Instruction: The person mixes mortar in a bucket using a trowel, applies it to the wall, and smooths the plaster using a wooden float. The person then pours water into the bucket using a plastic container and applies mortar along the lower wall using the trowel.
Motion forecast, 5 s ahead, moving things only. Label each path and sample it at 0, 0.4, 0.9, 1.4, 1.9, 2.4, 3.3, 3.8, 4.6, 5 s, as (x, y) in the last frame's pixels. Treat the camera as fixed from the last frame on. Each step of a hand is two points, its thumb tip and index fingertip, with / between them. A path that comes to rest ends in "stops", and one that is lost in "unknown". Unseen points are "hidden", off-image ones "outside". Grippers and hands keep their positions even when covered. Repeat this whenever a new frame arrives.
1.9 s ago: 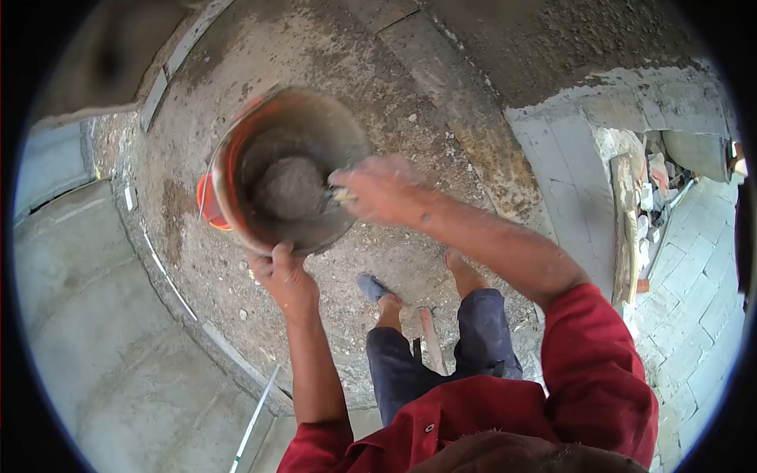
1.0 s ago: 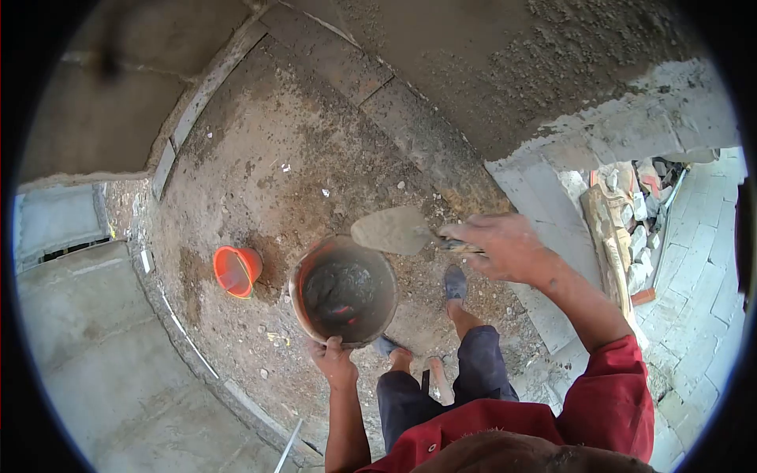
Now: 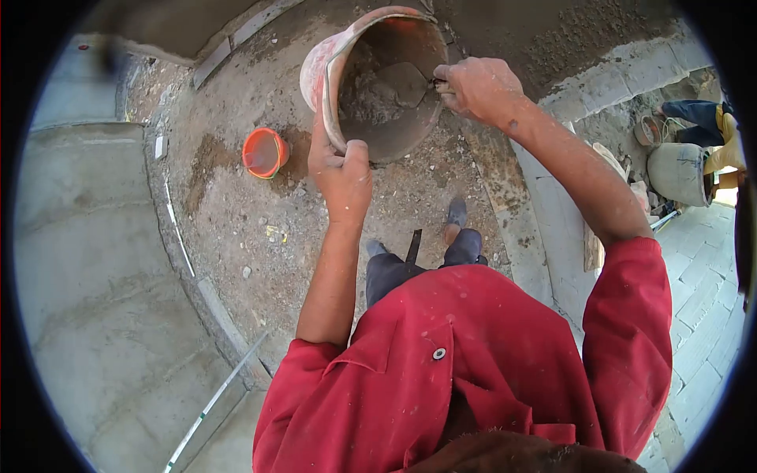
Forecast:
mortar-coated bucket: (378, 85) (310, 138) (325, 182) (435, 97) (346, 124) (339, 118) (357, 156) (376, 98) (314, 128) (296, 114)
metal trowel with wooden handle: (420, 85) (334, 162) (568, 48) (424, 106) (340, 144) (361, 152) (533, 62) (414, 60) (364, 93) (352, 63)
left hand: (352, 140)/(330, 103) (295, 197)/(274, 177) (320, 221)/(294, 206) (403, 140)/(396, 106) (323, 186)/(303, 147) (315, 191)/(289, 160) (346, 196)/(327, 177) (353, 153)/(337, 119) (301, 197)/(275, 166) (281, 190)/(241, 161)
right hand: (454, 94)/(450, 82) (366, 177)/(357, 153) (580, 67)/(576, 67) (460, 140)/(448, 121) (394, 167)/(372, 152) (403, 165)/(393, 135) (564, 101)/(559, 76) (445, 98)/(437, 75) (412, 120)/(397, 101) (406, 77)/(397, 58)

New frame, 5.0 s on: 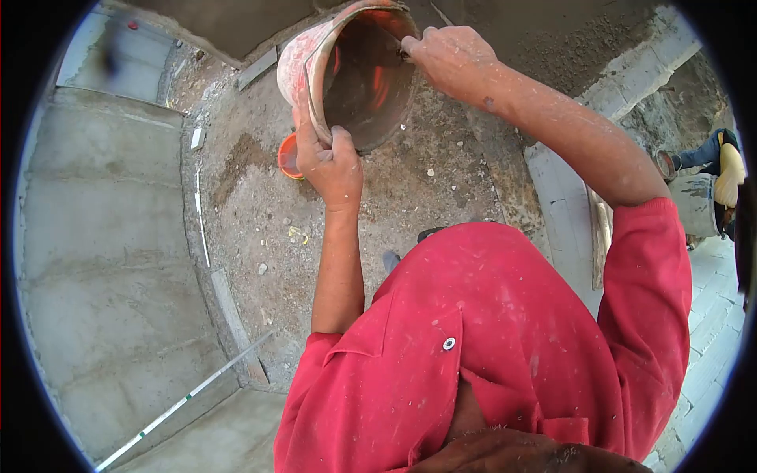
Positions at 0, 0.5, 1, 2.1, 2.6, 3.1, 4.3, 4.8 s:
mortar-coated bucket: (352, 77) (368, 62) (329, 133) (408, 158) (410, 152) (413, 157) (375, 204) (425, 195)
metal trowel with wooden handle: (394, 52) (376, 96) (511, 85) (431, 166) (434, 157) (433, 165) (395, 199) (442, 189)
long wooden float: (600, 231) hidden hidden (612, 204) (615, 202) (603, 212) hidden outside
left hand: (331, 130)/(307, 102) (340, 122)/(324, 96) (317, 179)/(300, 164) (382, 184)/(379, 180) (385, 178)/(377, 170) (391, 180)/(385, 174) (367, 234)/(358, 229) (418, 216)/(412, 219)
right hand: (429, 64)/(424, 52) (417, 114)/(410, 89) (548, 91)/(546, 100) (602, 244)/(616, 243) (616, 231)/(628, 231) (607, 240)/(606, 239) unknown

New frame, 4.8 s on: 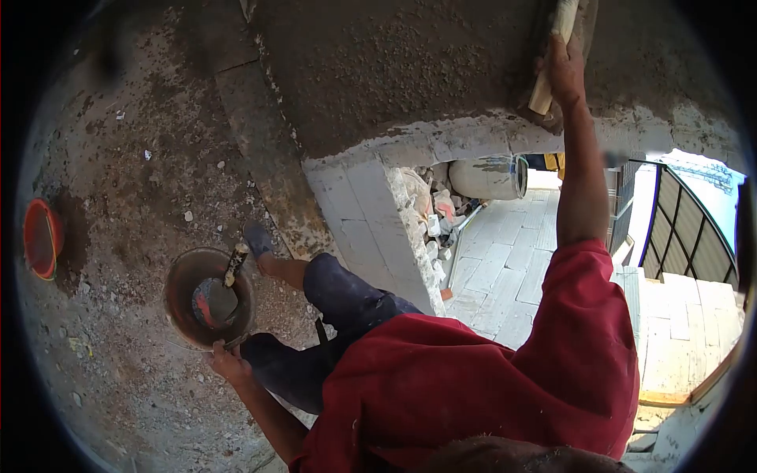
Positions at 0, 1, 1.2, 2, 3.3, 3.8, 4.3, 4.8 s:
mortar-coated bucket: (209, 298) (199, 294) (201, 287) (197, 304) (196, 279) (200, 267) (209, 248) (204, 258)
metal trowel with wooden handle: (228, 281) (224, 277) (227, 273) (221, 284) (219, 266) (224, 257) (231, 239) (225, 249)
long wooden float: (562, 41) (554, 74) (557, 85) (552, 58) (394, 112) (373, 113) (362, 111) (346, 113)
left hand: (219, 340)/(209, 337) (206, 346)/(190, 335) (207, 341)/(193, 330) (209, 357)/(196, 349) (200, 332)/(186, 321) (199, 315)/(185, 307) (206, 293)/(194, 287) (202, 302)/(191, 295)
right hand: (551, 34)/(548, 37) (536, 76)/(543, 83) (542, 95)/(546, 100) (538, 62)/(541, 69) (387, 132)/(404, 129) (368, 137)/(382, 133) (356, 137)/(369, 130) (339, 133)/(353, 126)

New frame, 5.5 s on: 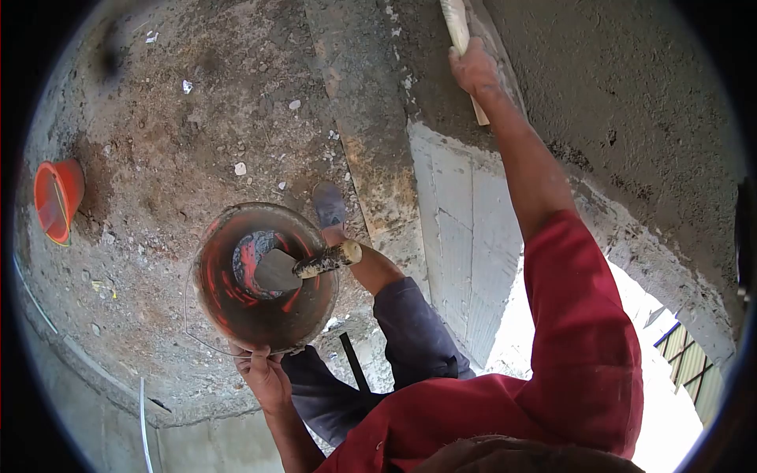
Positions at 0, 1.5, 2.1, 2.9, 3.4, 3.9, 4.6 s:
mortar-coated bucket: (266, 278) (273, 263) (277, 239) (273, 359) outside hidden hidden
metal trowel with wooden handle: (298, 267) (301, 247) (298, 205) (309, 295) outside hidden hidden
long wooden float: (470, 30) (448, 57) (532, 134) (622, 169) hidden hidden hidden
left hand: (262, 345)/(246, 329) (267, 332)/(250, 314) (264, 317)/(249, 297) (269, 461)/(228, 428) outside outside unknown
right hand: (451, 50)/(470, 48) (433, 71)/(448, 63) (508, 176)/(525, 172) (599, 199)/(614, 192) unknown

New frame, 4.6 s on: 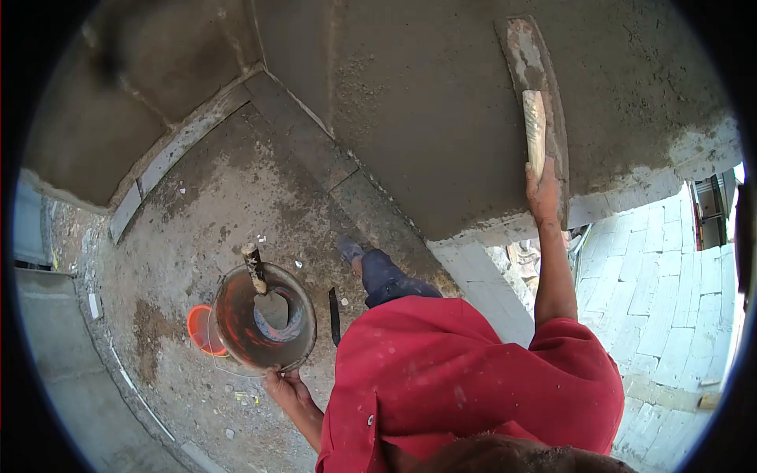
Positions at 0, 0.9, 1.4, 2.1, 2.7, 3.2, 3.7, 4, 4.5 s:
mortar-coated bucket: (265, 317) (284, 306) (283, 282) (285, 272) (285, 263) (286, 257) (289, 253) stops
metal trowel with wooden handle: (263, 290) (288, 280) (286, 259) (288, 255) (289, 248) (293, 243) (296, 241) stops
long wooden float: (538, 124) (568, 118) (411, 40) (372, 67) (353, 92) (358, 116) (358, 127) (363, 127) (361, 135)
left hand: (273, 366)/(270, 358) (290, 360)/(274, 348) (285, 323)/(274, 319) (281, 302)/(275, 300) (280, 289)/(274, 287) (279, 281)/(273, 279) (278, 273)/(274, 273) (276, 268)/(273, 268) (278, 264)/(275, 265)
right hand: (528, 161)/(538, 153) (552, 158)/(552, 155) (402, 67)/(419, 54) (369, 90)/(381, 84) (351, 111)/(363, 105) (354, 132)/(364, 125) (355, 142)/(365, 135) (360, 148)/(370, 141) (358, 153)/(367, 148)

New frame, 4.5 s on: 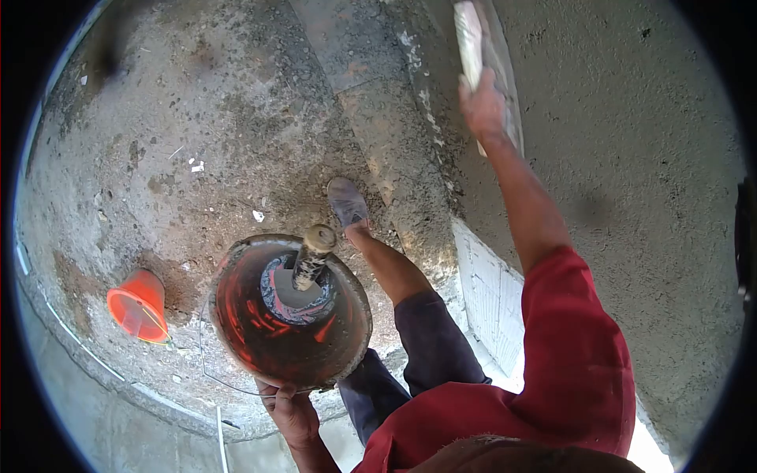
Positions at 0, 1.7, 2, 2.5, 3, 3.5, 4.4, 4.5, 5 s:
mortar-coated bucket: (291, 312) (306, 412) (309, 392) (328, 359) (327, 374) (327, 388) (321, 472) (317, 469) (390, 458)
metal trowel with wooden handle: (304, 278) (305, 376) (312, 348) (336, 315) (333, 334) (330, 352) (319, 471) (314, 468) (396, 458)
long wooden float: (483, 53) (639, 266) (496, 220) (481, 170) (500, 216) (515, 257) (468, 363) (465, 366) (511, 323)
left hand: (291, 386)/(268, 356) (327, 470)/(291, 447) (330, 459)/(296, 435) (340, 437)/(303, 410) unknown
right hand: (460, 85)/(480, 82) (667, 209)/(676, 190) (488, 230)/(493, 217) (473, 178)/(472, 167) unknown

